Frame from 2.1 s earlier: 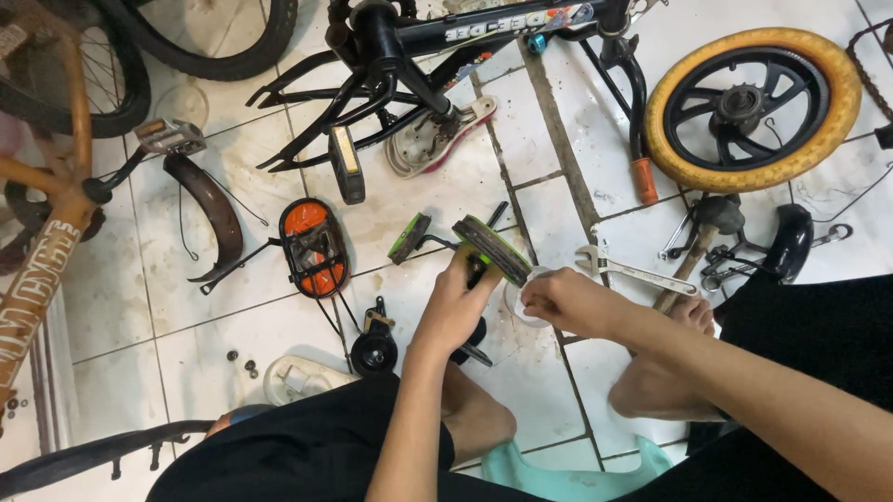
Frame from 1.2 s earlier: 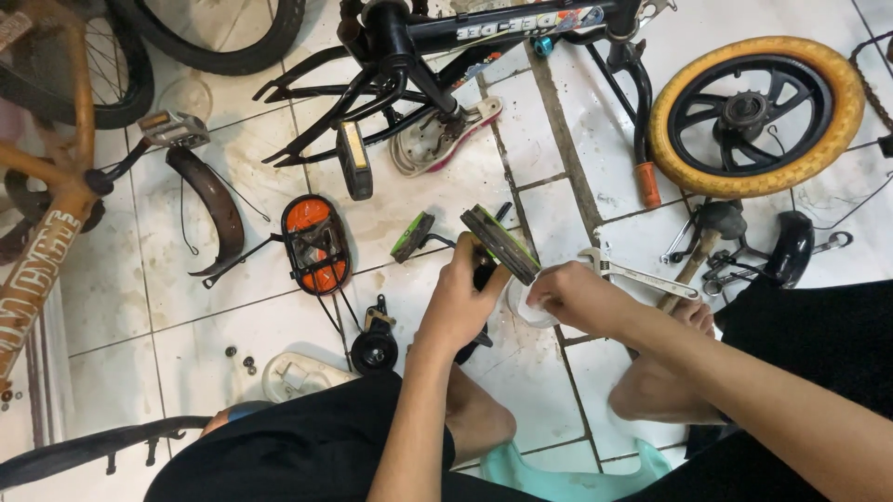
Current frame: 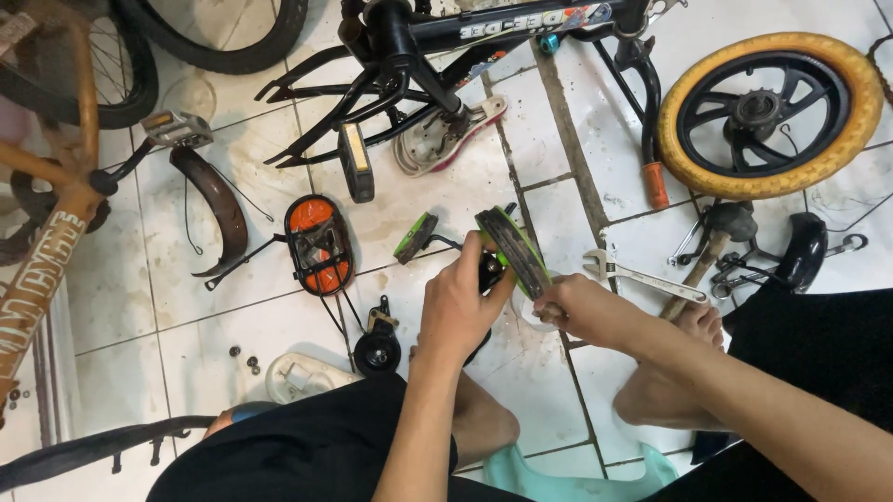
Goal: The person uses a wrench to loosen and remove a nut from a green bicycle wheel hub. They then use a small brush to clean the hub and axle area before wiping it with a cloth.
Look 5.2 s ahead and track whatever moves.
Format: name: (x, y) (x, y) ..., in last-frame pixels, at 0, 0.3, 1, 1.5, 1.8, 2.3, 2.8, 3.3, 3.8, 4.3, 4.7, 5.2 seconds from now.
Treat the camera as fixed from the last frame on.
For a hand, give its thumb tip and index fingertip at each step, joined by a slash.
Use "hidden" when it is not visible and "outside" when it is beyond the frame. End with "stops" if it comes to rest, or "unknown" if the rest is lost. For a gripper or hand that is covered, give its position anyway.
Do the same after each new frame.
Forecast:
green training wheel with black bracket: (513, 254) (516, 253) (510, 268) (510, 270) (505, 264) (501, 252) (494, 244) (493, 250) stops
small brownish cleaning pad: (550, 310) (558, 288) (522, 251) (526, 261) (519, 258) (541, 287) hidden hidden hidden hidden hidden hidden
left hand: (512, 272)/(492, 250) (514, 273)/(497, 254) (509, 289)/(494, 263) (503, 294)/(493, 262) (502, 287)/(489, 258) (503, 270)/(485, 245) (504, 268)/(484, 237) (502, 269)/(478, 238) (506, 272)/(488, 246) (516, 272)/(511, 262) (514, 268)/(513, 270) (515, 272)/(510, 292)
right hand: (551, 321)/(541, 314) (567, 301)/(555, 284) (529, 266)/(519, 253) (534, 270)/(526, 259) (529, 269)/(520, 258) (558, 292)/(550, 295) (553, 286)/(541, 289) (553, 287)/(545, 289) (548, 284)/(540, 286) (548, 285)/(540, 291) (561, 283)/(558, 287) (559, 276)/(554, 274)

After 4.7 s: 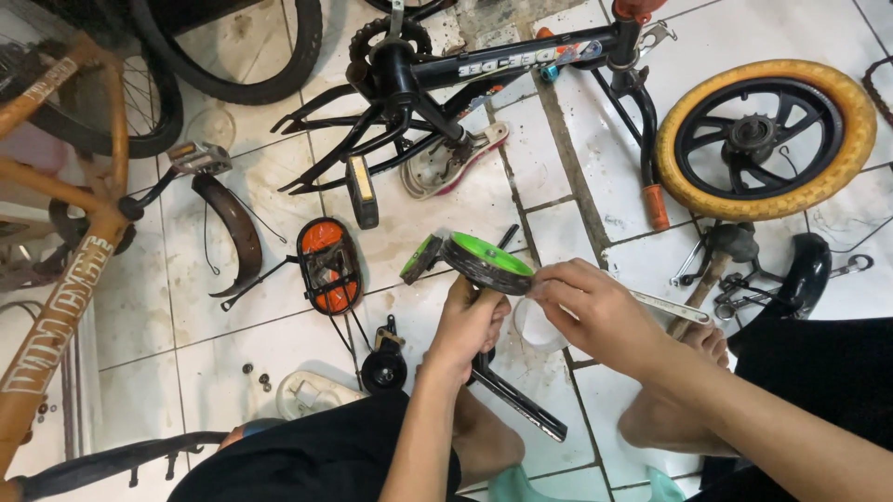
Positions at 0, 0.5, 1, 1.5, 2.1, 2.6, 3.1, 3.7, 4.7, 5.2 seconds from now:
green training wheel with black bracket: (487, 262) (483, 266) (486, 264) (491, 272) (489, 268) (494, 268) (494, 264) (507, 280) stops
small brownish cleaning pad: hidden hidden hidden (518, 281) (521, 280) (547, 302) (551, 306) (545, 282) (545, 298) (546, 297)
left hand: (500, 281)/(501, 283) (501, 284)/(496, 303) (507, 304)/(506, 300) (506, 305)/(484, 278) (497, 304)/(484, 276) (501, 305)/(486, 275) (499, 300)/(485, 272) (515, 307)/(505, 301) (490, 284)/(495, 280) (495, 285)/(504, 291)
right hand: (543, 295)/(539, 299) (541, 289)/(536, 287) (543, 294)/(538, 284) (528, 289)/(514, 282) (530, 289)/(522, 291) (545, 305)/(540, 306) (541, 314)/(538, 309) (547, 293)/(531, 270) (541, 306)/(536, 297) (541, 299)/(535, 298)

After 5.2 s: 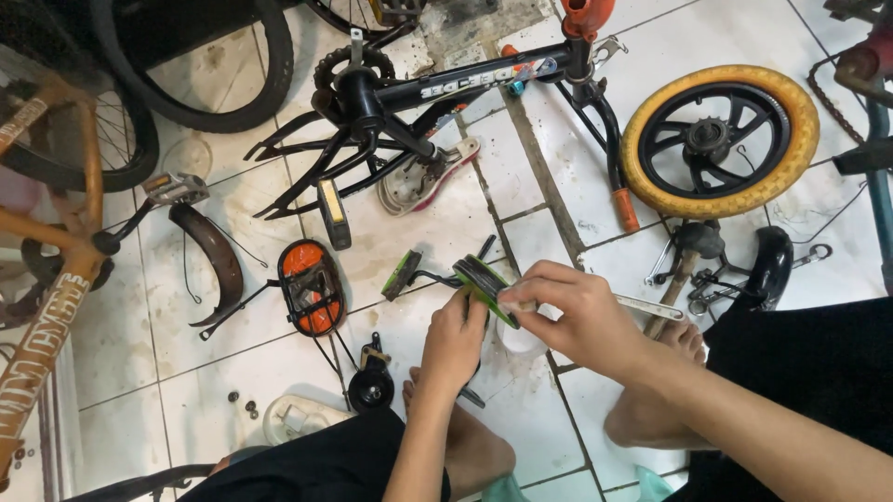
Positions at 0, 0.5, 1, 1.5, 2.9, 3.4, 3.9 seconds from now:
green training wheel with black bracket: (487, 291) (496, 299) (503, 306) (478, 302) stops
small brownish cleaning pad: (516, 305) (515, 298) (539, 270) (523, 316) hidden hidden hidden
left hand: (472, 296)/(483, 301) (485, 301)/(489, 308) (490, 308)/(495, 314) (471, 304)/(463, 309) (456, 297)/(461, 309) (461, 277)/(463, 304) (519, 305)/(478, 311)
right hand: (512, 307)/(506, 306) (508, 304)/(505, 295) (524, 280)/(520, 266) (541, 326)/(522, 321) (532, 339)/(530, 332) (538, 340)/(535, 343) (539, 345)/(533, 339)

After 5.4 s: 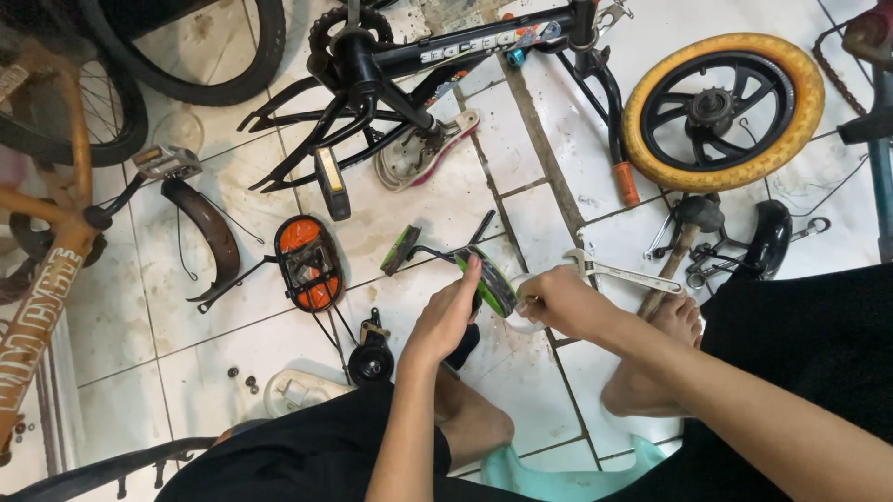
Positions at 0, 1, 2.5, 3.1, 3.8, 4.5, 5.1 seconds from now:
green training wheel with black bracket: (488, 282) (482, 273) (490, 263) (466, 248) (467, 247) (473, 253) (481, 253)
small brownish cleaning pad: (526, 304) (525, 285) (524, 282) (523, 269) (513, 268) (508, 261) (502, 272)
left hand: (478, 256)/(473, 287) (494, 256)/(480, 294) (489, 240)/(502, 281) (506, 266)/(485, 275) (515, 281)/(475, 268) (520, 289)/(471, 275) (518, 297)/(480, 280)
right hand: (529, 311)/(529, 311) (524, 303)/(518, 281) (522, 297)/(515, 280) (517, 275)/(513, 263) (513, 274)/(503, 262) (506, 273)/(496, 253) (512, 274)/(497, 267)

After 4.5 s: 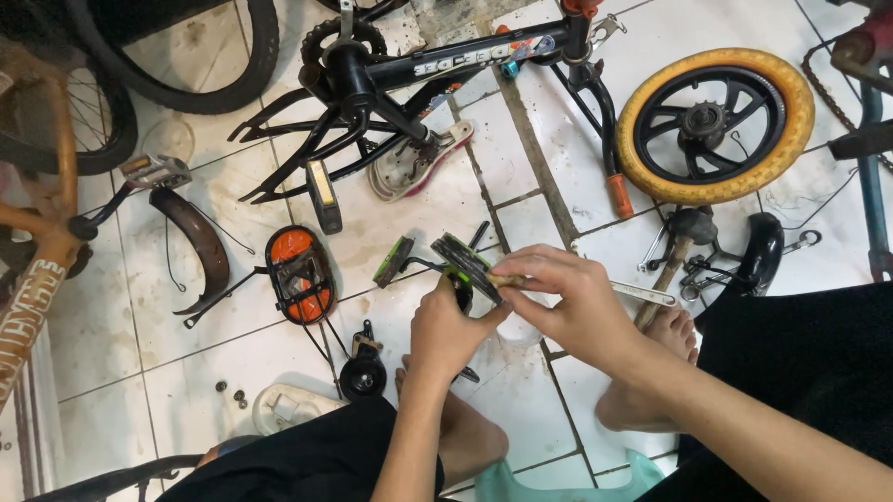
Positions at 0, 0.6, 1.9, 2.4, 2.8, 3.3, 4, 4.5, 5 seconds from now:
green training wheel with black bracket: (469, 269) (477, 269) (502, 283) (501, 281) (497, 279) (494, 278) (491, 276) (487, 275) (481, 270)
left hand: (517, 307)/(467, 291) (515, 314)/(476, 296) (544, 327)/(500, 293) (528, 329)/(490, 291) (543, 326)/(492, 290) (543, 326)/(493, 292) (536, 318)/(492, 286) (533, 320)/(484, 286) (534, 307)/(481, 280)
right hand: (504, 293)/(494, 273) (509, 294)/(494, 288) (520, 285)/(500, 272) stops

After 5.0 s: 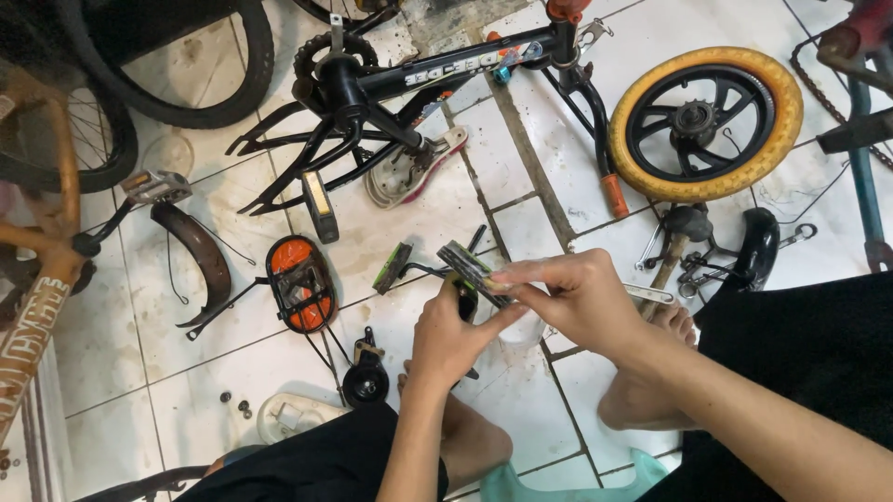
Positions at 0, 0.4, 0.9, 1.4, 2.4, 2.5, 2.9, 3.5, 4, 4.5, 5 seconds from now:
green training wheel with black bracket: (474, 273) (472, 272) (482, 291) (475, 315) (468, 319) (465, 318) (456, 313) (455, 317) (443, 310) (460, 315) (457, 308)
small brownish cleaning pad: (497, 284) (497, 287) (518, 257) (494, 304) (490, 331) (483, 329) (481, 345) (481, 321) (470, 326) (473, 335) (476, 320)
left hand: (527, 309)/(476, 284) (528, 309)/(472, 283) (464, 285)/(485, 326) (408, 297)/(452, 277) (408, 310)/(439, 280) (403, 320)/(429, 288) (407, 313)/(417, 285) (406, 325)/(440, 282) (392, 319)/(407, 275) (417, 305)/(462, 284) (441, 318)/(459, 329)
right hand: (509, 287)/(496, 277) (509, 289)/(497, 279) (515, 276)/(513, 252) (504, 313)/(488, 306) (500, 335)/(487, 330) (489, 334)/(479, 328) (498, 340)/(480, 347) (492, 325)/(479, 326) (481, 334)/(464, 330) (493, 346)/(476, 334) (488, 333)/(479, 319)

